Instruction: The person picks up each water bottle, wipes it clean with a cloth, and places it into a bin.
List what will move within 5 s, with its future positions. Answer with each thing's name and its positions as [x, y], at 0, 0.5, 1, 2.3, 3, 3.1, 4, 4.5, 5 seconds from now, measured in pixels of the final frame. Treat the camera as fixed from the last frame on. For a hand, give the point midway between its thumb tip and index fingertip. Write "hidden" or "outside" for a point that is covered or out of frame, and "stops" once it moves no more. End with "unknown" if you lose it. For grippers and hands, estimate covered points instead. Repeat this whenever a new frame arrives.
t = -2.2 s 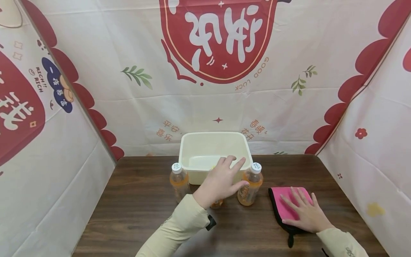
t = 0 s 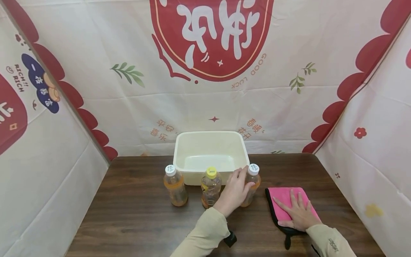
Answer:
pink and black cloth: [290, 208] [291, 208] [292, 207] [294, 205] [291, 195] [287, 191] [266, 182] [263, 183] [264, 190]
right hand: [281, 209] [282, 207] [283, 204] [288, 200] [290, 193] [289, 189] [271, 178] [270, 179] [271, 189]

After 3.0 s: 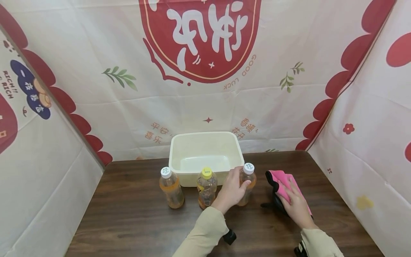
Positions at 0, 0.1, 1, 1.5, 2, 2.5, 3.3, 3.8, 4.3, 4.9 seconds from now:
pink and black cloth: [285, 191] [281, 188] [260, 179] [257, 181] [259, 188] [256, 205] [260, 182] [261, 183] [261, 185] [258, 205]
right hand: [284, 190] [283, 186] [265, 176] [264, 177] [265, 186] [260, 195] [264, 181] [264, 181] [264, 185] [259, 202]

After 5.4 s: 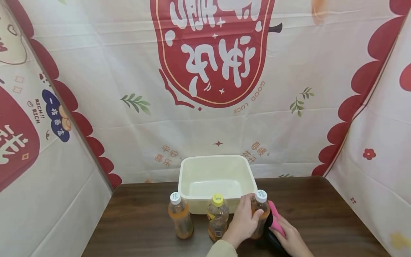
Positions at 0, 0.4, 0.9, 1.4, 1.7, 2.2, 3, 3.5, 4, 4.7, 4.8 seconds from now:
white-capped bottle of amber drink: [258, 214] [258, 214] [258, 212] [257, 207] stops
pink and black cloth: [274, 226] [276, 212] [277, 210] [273, 205] [273, 207] [272, 230] [275, 207] [272, 203] [272, 206] [269, 228] [270, 229]
left hand: [266, 202] [266, 201] [266, 200] [264, 196] stops
right hand: [277, 223] [279, 211] [279, 210] [276, 204] [276, 208] [272, 226] [278, 207] [274, 202] [275, 208] [270, 224] [271, 224]

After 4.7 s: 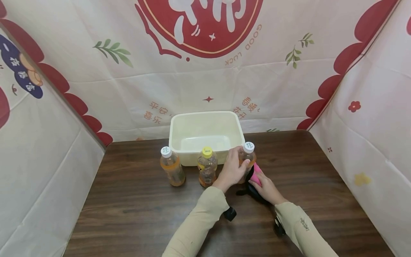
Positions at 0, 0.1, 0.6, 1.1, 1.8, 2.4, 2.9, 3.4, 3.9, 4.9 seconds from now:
pink and black cloth: [255, 181] [255, 182] [264, 185] [271, 173] [260, 160] [261, 170] [257, 185] [258, 180] [264, 164] [256, 185]
right hand: [256, 178] [256, 178] [265, 179] [273, 169] [264, 158] [265, 169] [259, 179] [261, 176] [266, 164] [258, 180]

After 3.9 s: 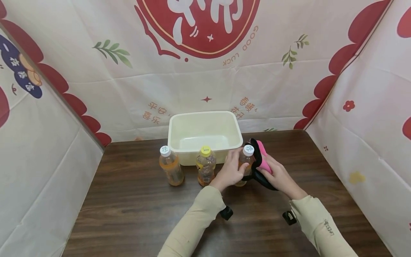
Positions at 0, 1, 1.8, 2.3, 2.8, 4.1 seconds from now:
pink and black cloth: [261, 163] [254, 184] [262, 167] [258, 160] [258, 174] [259, 158]
right hand: [263, 163] [256, 179] [265, 162] [262, 158] [260, 170] [262, 157]

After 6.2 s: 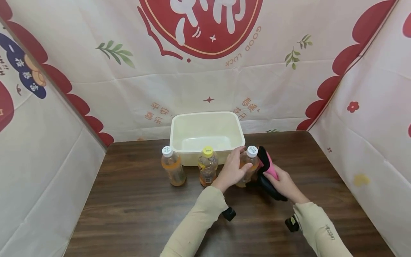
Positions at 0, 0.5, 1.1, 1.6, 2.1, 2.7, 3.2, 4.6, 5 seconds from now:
pink and black cloth: [268, 172] [263, 160] [263, 168] [257, 186] [261, 179] [263, 160] [263, 170] [264, 163] [262, 162]
right hand: [271, 169] [266, 160] [265, 167] [258, 181] [263, 175] [266, 159] [265, 169] [268, 162] [265, 162]

